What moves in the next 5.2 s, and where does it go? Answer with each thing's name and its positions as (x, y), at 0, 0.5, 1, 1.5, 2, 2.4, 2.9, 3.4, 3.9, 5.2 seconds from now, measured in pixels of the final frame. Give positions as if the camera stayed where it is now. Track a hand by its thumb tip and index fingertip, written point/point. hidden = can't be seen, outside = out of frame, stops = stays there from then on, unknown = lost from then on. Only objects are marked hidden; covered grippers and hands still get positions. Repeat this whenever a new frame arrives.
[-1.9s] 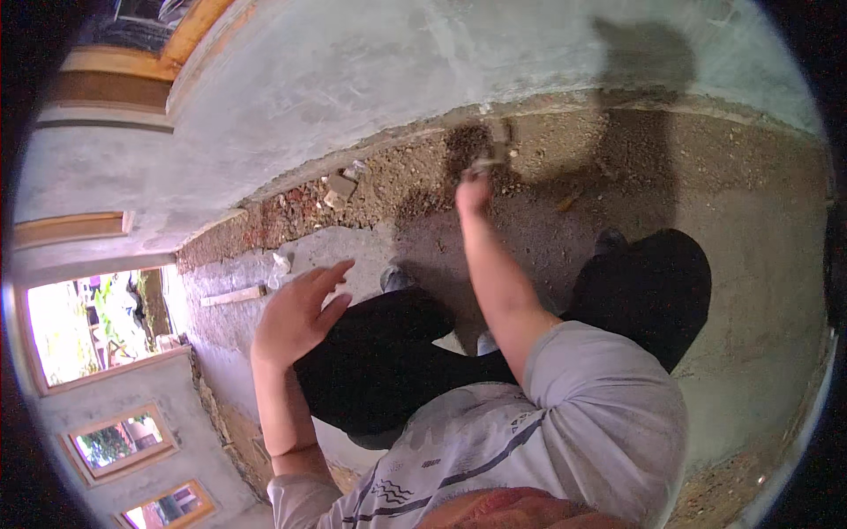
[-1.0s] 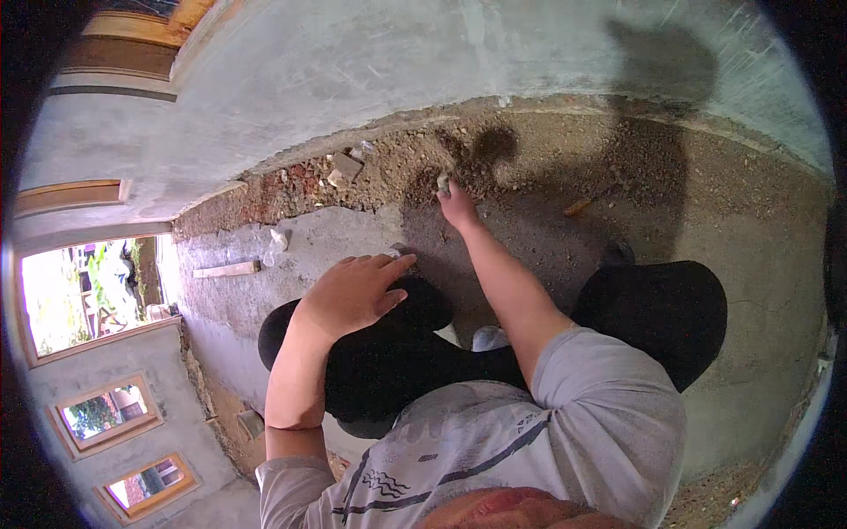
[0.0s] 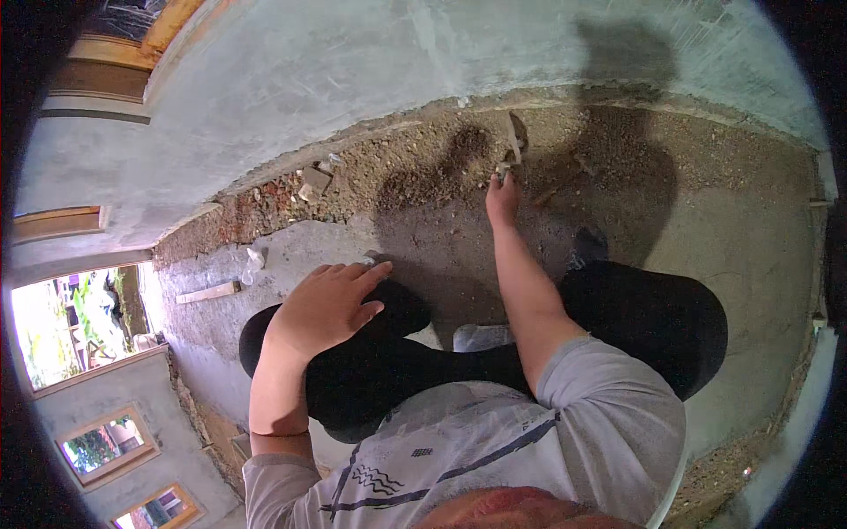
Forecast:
trowel with yellow and black handle: (511, 156) (523, 149) (523, 155) (521, 165) (524, 158) (525, 156) (462, 170) (456, 196) stops
small hammer with brown handle: (561, 184) (561, 184) (561, 184) (561, 184) (561, 184) (561, 184) (561, 184) (559, 187) (552, 178) (538, 126)
left hand: (380, 308)/(386, 265) (374, 307)/(380, 266) (371, 306)/(375, 265) (371, 307)/(375, 264) (370, 303)/(374, 262) (369, 305)/(372, 261) (368, 302)/(374, 257) (377, 349)/(390, 294) (366, 340)/(375, 290) (368, 331)/(375, 291)
right hand: (496, 174)/(507, 172) (507, 168)/(520, 165) (507, 177)/(522, 174) (507, 178)/(522, 177) (508, 177)/(520, 175) (509, 176)/(521, 175) (461, 187)/(465, 186) (543, 191)/(560, 188) (550, 178)/(552, 179) (538, 151)/(550, 136)

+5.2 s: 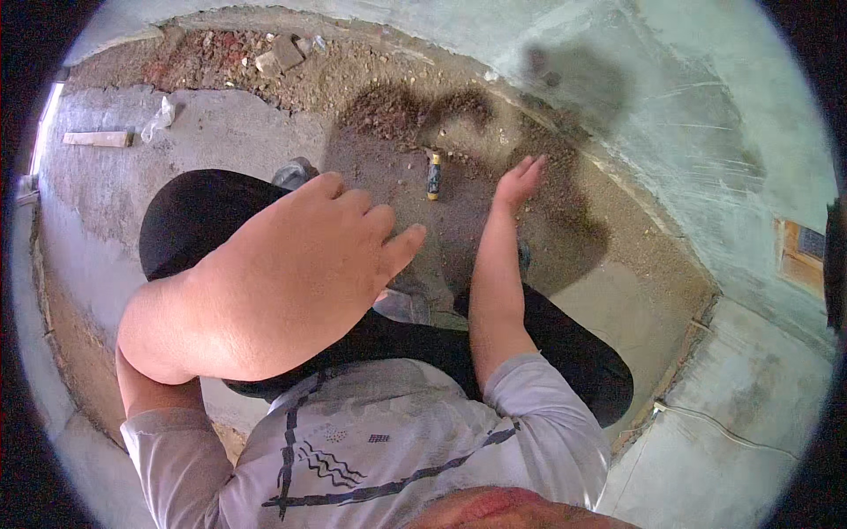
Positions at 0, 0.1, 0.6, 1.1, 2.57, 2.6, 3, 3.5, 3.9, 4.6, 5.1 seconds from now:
small hammer with brown handle: (543, 143) (504, 158) (580, 141) (560, 134) (538, 149) (527, 153) (549, 145) (522, 149) (502, 163) (505, 162) (484, 154)
left hand: (369, 289)/(401, 239) (372, 288)/(405, 239) (363, 288)/(398, 235) (357, 289)/(388, 241) (376, 239)/(394, 194) (375, 239)/(393, 194) (366, 240)/(387, 194) (366, 243)/(388, 197) (372, 244)/(391, 197) (367, 244)/(384, 201) (372, 254)/(397, 206)
right hand: (525, 159)/(540, 155) (501, 169)/(513, 166) (552, 152)/(566, 150) (542, 147)/(554, 144) (525, 157)/(538, 153) (515, 160)/(526, 156) (532, 154)/(542, 150) (512, 162)/(517, 158) (505, 166)/(513, 160) (499, 171)/(502, 171) (469, 155)/(476, 149)

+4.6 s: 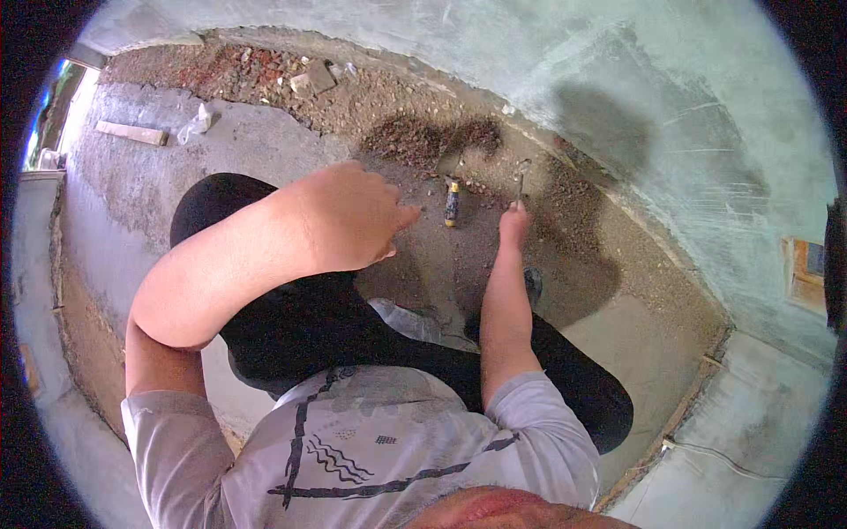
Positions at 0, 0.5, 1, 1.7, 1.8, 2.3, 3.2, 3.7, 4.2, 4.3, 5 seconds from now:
small hammer with brown handle: (520, 193) (500, 185) (531, 204) (559, 214) (588, 216) (554, 245) (566, 240) (569, 252) (614, 214) (624, 210) (575, 222)
left hand: (383, 251)/(401, 214) (387, 259)/(412, 219) (410, 258)/(441, 220) (396, 281)/(433, 238) (392, 283)/(429, 239) (406, 278)/(445, 229) (401, 279)/(438, 235) (398, 285)/(438, 238) (395, 284)/(427, 242) (397, 279)/(426, 238) (397, 279)/(430, 236)
right hand: (514, 202)/(518, 203) (486, 185)/(494, 180) (532, 214)/(528, 216) (556, 213)/(550, 220) (586, 214)/(577, 218) (556, 246)/(562, 251) (571, 241)/(572, 243) (564, 252)/(563, 249) (603, 222)/(598, 219) (610, 216)/(605, 211) (572, 223)/(572, 219)

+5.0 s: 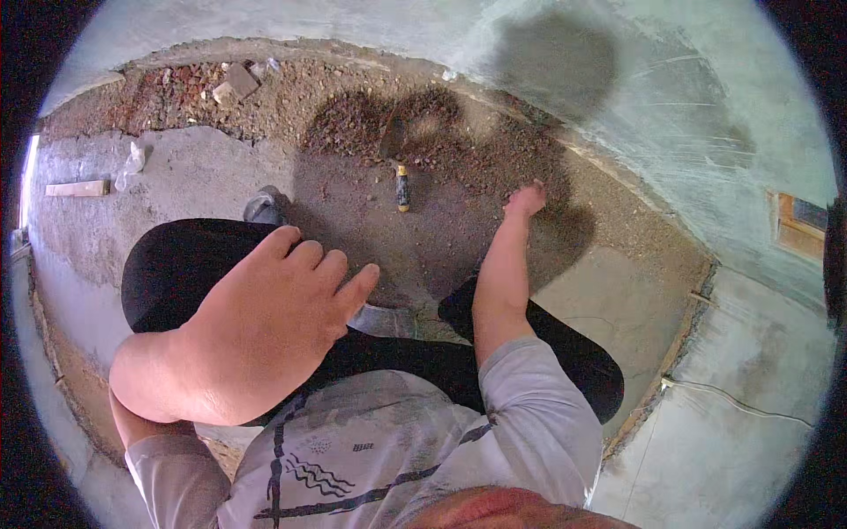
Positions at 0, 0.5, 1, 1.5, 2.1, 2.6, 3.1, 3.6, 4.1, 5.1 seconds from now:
small hammer with brown handle: (540, 181) (552, 161) (546, 171) (541, 161) (544, 192) (531, 185) (543, 178) (548, 156) (468, 162) (484, 212)
left hand: (337, 330)/(362, 273) (329, 329)/(351, 268) (329, 326)/(354, 265) (341, 326)/(368, 270) (347, 328)/(370, 285) (333, 348)/(356, 304) (312, 339)/(330, 296) (317, 340)/(339, 299) (338, 348)/(363, 306) (337, 329)/(355, 287)
right hand: (537, 182)/(537, 178) (547, 163)/(547, 160) (540, 174)/(535, 174) (540, 176)/(536, 159) (540, 196)/(547, 192) (527, 193)/(534, 187) (536, 181)/(538, 181) (539, 164)/(539, 164) (465, 169)/(472, 165) (384, 180)/(400, 169)

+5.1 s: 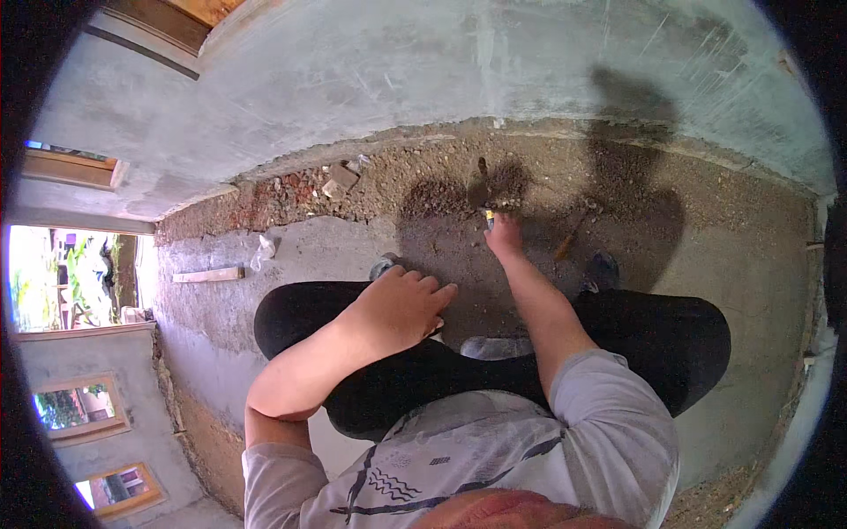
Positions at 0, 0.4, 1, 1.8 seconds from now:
trowel with yellow and black handle: (487, 208) (462, 207) (527, 179) (521, 176)
left hand: (438, 325)/(450, 290) (414, 326)/(419, 299) (425, 315)/(434, 287) (426, 317)/(436, 288)
right hand: (484, 230)/(495, 217) (465, 213)/(464, 213) (526, 194)/(525, 192) (517, 191)/(518, 186)

